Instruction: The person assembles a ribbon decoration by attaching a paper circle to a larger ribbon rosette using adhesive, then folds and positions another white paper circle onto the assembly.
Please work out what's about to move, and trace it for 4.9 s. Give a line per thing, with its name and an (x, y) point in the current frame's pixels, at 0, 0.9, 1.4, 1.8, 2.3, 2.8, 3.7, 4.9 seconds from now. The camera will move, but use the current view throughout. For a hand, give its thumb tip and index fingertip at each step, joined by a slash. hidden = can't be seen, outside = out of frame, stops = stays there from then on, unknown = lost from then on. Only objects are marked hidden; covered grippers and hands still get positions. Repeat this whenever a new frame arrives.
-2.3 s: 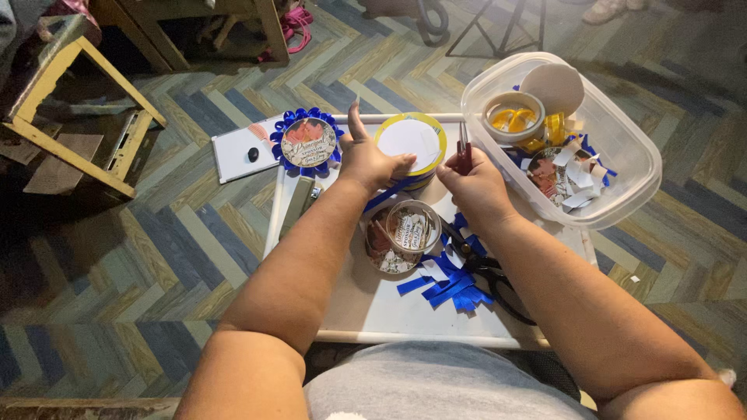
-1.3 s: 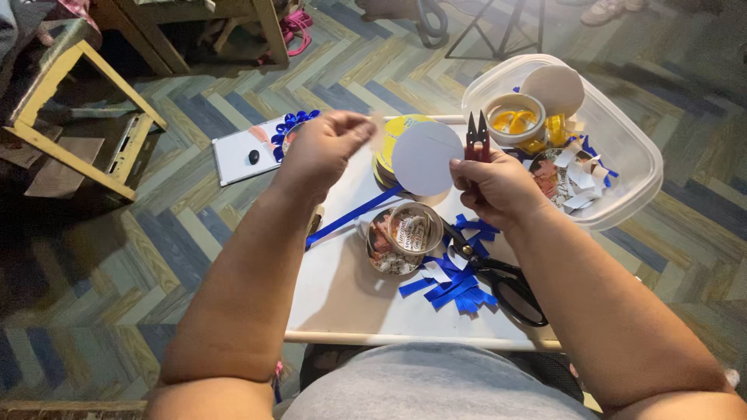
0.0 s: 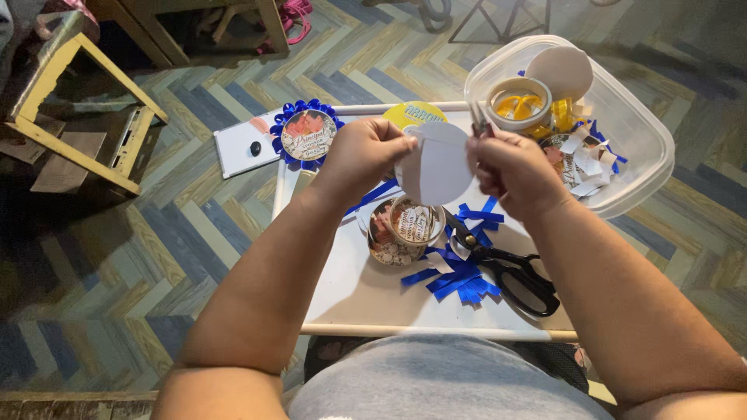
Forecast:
white paper circle: (435, 163) (417, 205) (412, 180) (427, 198) (426, 176) (430, 182) (432, 187) (424, 191)
left hand: (413, 141)/(411, 148) (410, 178)/(400, 181) (391, 172)/(390, 176) (400, 192)/(411, 165) (403, 176)/(418, 154) (410, 182)/(430, 158) (417, 187)/(432, 164) (410, 179)/(414, 173)
right hand: (469, 142)/(474, 147) (422, 177)/(423, 162) (419, 195)/(425, 189) (433, 165)/(449, 95) (487, 113)/(486, 105) (449, 152)/(451, 155) (434, 161)/(444, 161) (454, 150)/(452, 132)

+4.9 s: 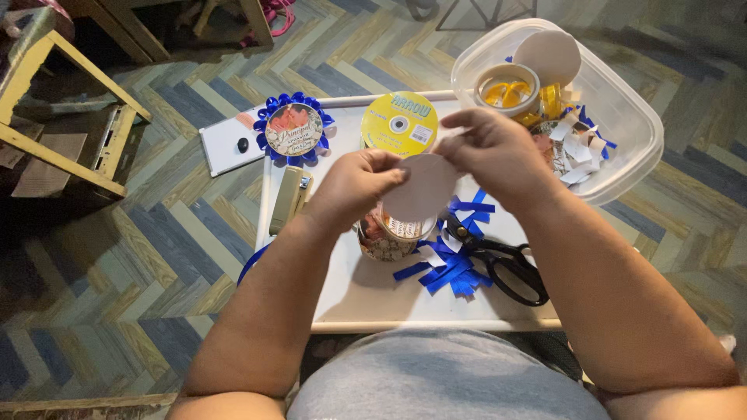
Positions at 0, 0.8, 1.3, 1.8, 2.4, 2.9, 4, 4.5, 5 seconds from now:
white paper circle: (418, 187) (393, 131) stops
red thread snips: hidden (431, 173) (431, 173) (431, 173) (424, 175) (428, 180) (410, 193) (415, 229) (431, 222)
thin roll of double-sided tape: (405, 218) (413, 213) (407, 190) (405, 200) (394, 206) (382, 211) (377, 216) (374, 231) (365, 250)
left hand: (404, 174)/(408, 168) (367, 152)/(372, 140) (361, 180)/(370, 175) (383, 191)/(385, 180) (391, 200)/(379, 163) (383, 200)/(372, 161) (393, 209)/(391, 167) (376, 228)/(379, 174) (388, 248)/(407, 209)
right hand: (447, 144)/(445, 125) (443, 208)/(428, 203) (416, 226)/(415, 210) (414, 222)/(415, 212) (447, 177)/(444, 168) (454, 193)/(439, 170) (418, 197)/(418, 194) (415, 217)/(420, 186) (438, 179)/(441, 171)

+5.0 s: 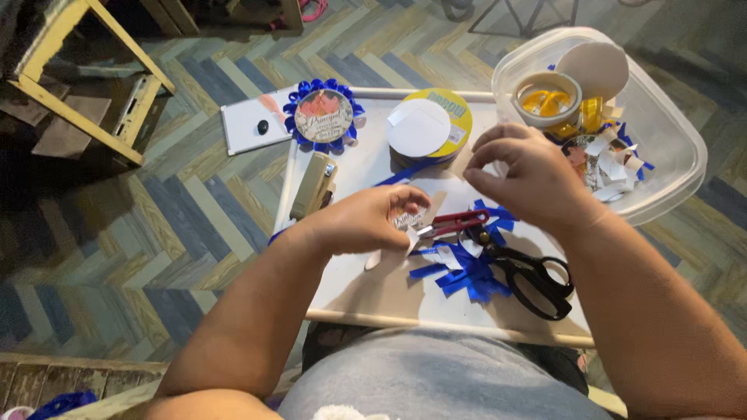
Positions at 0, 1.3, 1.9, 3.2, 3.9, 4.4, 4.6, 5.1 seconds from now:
white paper circle: (418, 127) (415, 125) (438, 152) (449, 178) (447, 181) (438, 189) (437, 180) (418, 121)
thin roll of double-sided tape: (383, 243) (394, 231) stops
short strip of tape: (465, 173) (503, 142) (490, 104) (452, 175) hidden hidden hidden hidden
left hand: (405, 243)/(427, 206) (392, 118)/(378, 103) (431, 184)/(432, 162) (427, 186)/(444, 155) (427, 188)/(442, 157) (430, 164)/(433, 151) (427, 160)/(426, 144) (402, 102)/(391, 86)
right hand: (466, 177)/(469, 169) (517, 138)/(520, 130) (478, 145)/(514, 116) (473, 148)/(469, 152) (463, 154)/(464, 158) (440, 166)/(454, 167) (469, 146)/(489, 140) (448, 199)/(435, 190)

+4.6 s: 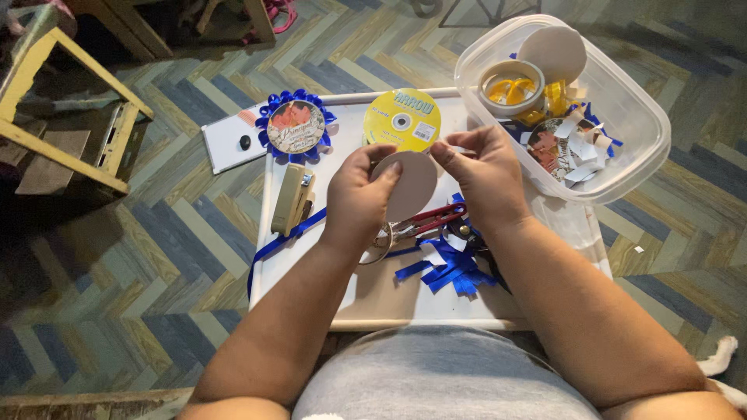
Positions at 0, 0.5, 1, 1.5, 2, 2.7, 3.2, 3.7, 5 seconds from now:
white paper circle: (405, 186) (388, 128) (386, 135) stops
red thread snips: (428, 220) (428, 220) (428, 220) (428, 220) (428, 220) (424, 223) (422, 224) (438, 203) (432, 231)
thin roll of double-sided tape: (372, 241) (372, 241) (373, 195) (395, 217) (406, 214) (428, 202) (395, 174) (379, 188) (376, 216)
left hand: (398, 166)/(396, 150) (373, 110)/(361, 96) (352, 179)/(350, 163) (382, 198)/(391, 180) (372, 180)/(380, 162) (397, 191)/(402, 150) (387, 169)/(363, 120) (384, 169)/(375, 118) (380, 225)/(392, 172)
right hand: (438, 148)/(457, 141) (424, 201)/(409, 194) (403, 213)/(398, 203) (420, 191)/(408, 191) (438, 179)/(423, 195) (448, 165)/(427, 197) (439, 229)/(429, 203) (452, 213)/(442, 194) (419, 208)/(425, 172)

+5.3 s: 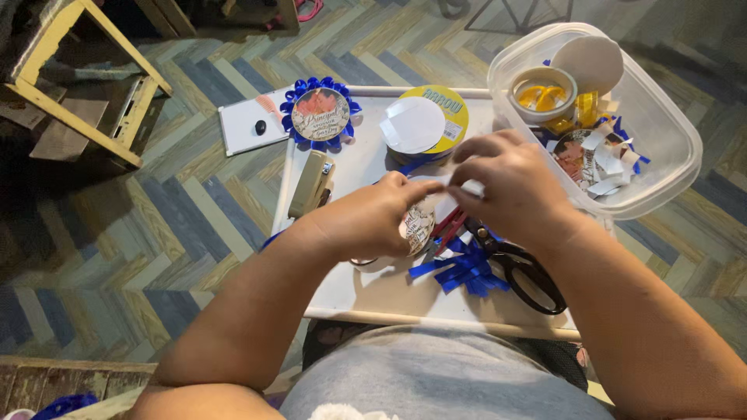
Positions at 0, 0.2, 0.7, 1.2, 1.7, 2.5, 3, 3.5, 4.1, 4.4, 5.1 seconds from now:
white paper circle: (414, 125) (414, 125) (410, 122) (408, 130) (433, 170) (437, 182) (438, 183) (436, 187) stops
thin roll of double-sided tape: (371, 246) (376, 247) (388, 250) stops
short strip of tape: (449, 201) (472, 172) (498, 120) (476, 123) (457, 125) (436, 176) (434, 166) hidden hidden hidden hidden
left hand: (404, 251)/(444, 182) (417, 253)/(459, 174) (381, 116)/(378, 95) (394, 166)/(394, 147) (425, 197)/(423, 158) (423, 187)/(437, 161) (422, 189)/(437, 161) (422, 167)/(428, 166) (428, 193)/(431, 163) (430, 193)/(437, 164) (433, 187)/(442, 163)
right hand: (448, 193)/(457, 186) (483, 171)/(489, 158) (527, 140)/(523, 132) (497, 136)/(496, 133) (459, 159)/(474, 135) (457, 157)/(460, 162) (453, 160)/(459, 165) (440, 168)/(452, 166) (450, 167)/(456, 169) stops

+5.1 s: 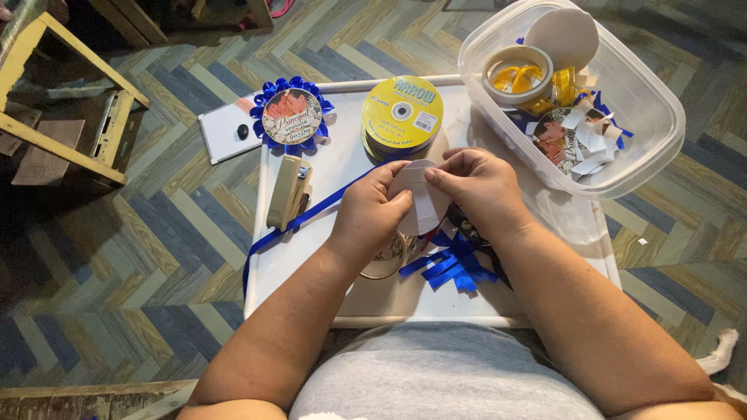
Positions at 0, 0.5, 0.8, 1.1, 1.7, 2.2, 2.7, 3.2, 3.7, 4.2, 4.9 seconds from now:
white paper circle: (418, 197) (414, 190) (415, 179) (417, 168) stops
left hand: (411, 194)/(420, 167) (408, 187)/(410, 156) (404, 169)/(402, 136) (405, 133)/(413, 139) (398, 151)/(410, 144) (398, 148)/(409, 153) (400, 149)/(415, 151) (400, 147)/(415, 149) (402, 147)/(410, 151) (403, 148)/(417, 145) (403, 148)/(418, 145)
right hand: (429, 174)/(435, 173) (429, 172)/(462, 141) (433, 154)/(439, 126) (431, 135)/(427, 116) (430, 121)/(437, 116) (409, 130)/(414, 133) stops

